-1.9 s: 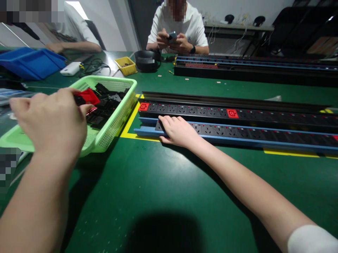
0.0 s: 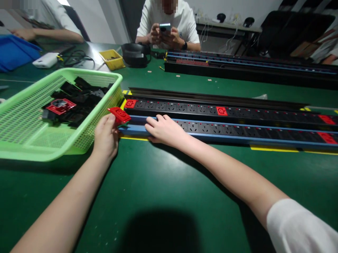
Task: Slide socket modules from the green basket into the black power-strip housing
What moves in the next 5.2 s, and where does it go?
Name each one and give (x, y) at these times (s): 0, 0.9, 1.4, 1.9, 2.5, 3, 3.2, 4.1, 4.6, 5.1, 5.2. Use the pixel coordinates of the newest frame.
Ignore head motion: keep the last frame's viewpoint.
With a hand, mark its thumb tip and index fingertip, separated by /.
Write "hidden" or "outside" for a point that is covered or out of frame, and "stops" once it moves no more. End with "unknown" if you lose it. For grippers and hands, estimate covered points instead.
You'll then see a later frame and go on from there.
red socket module: (119, 115) (113, 119) (116, 119) (120, 121) (121, 121) (118, 121) (119, 122) (122, 120) (121, 120) (129, 122) (129, 122)
left hand: (117, 116)/(117, 117) (107, 115)/(118, 114) (115, 115)/(117, 115) (113, 117)/(121, 116) (115, 117)/(120, 114) (116, 118)/(118, 113) (117, 118)/(118, 113) (116, 116)/(121, 115) (117, 117)/(119, 114) (127, 121)/(127, 115) (129, 123)/(125, 115)
right hand: (151, 134)/(151, 129) (150, 135)/(149, 128) (150, 136)/(148, 127) (151, 136)/(147, 126) (151, 136)/(148, 127) (150, 135)/(148, 126) (151, 135)/(147, 126) (151, 134)/(145, 115) stops

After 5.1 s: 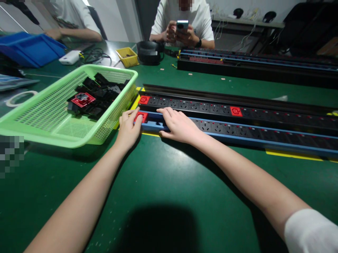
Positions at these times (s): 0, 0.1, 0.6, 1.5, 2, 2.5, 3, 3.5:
red socket module: (142, 117) (141, 117) (158, 119) (158, 120) hidden hidden hidden hidden
left hand: (140, 116)/(140, 110) (142, 118)/(138, 110) (150, 124)/(154, 118) (150, 123)/(149, 116) (136, 116)/(136, 113) (136, 116)/(138, 115) stops
right hand: (161, 130)/(158, 111) (160, 130)/(158, 110) (162, 130)/(154, 112) (161, 131)/(157, 118) (160, 132)/(151, 119) (160, 132)/(159, 122) (160, 133)/(160, 126) (163, 133)/(160, 127)

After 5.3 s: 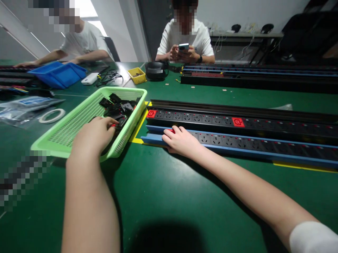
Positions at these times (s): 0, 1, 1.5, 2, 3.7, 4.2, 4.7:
left hand: (116, 128)/(118, 125) (146, 131)/(139, 121) (138, 127)/(140, 131) unknown

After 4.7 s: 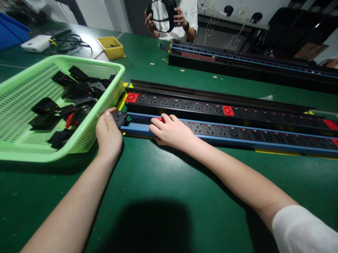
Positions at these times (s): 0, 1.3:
left hand: (106, 112)/(116, 109) (116, 115)/(115, 109)

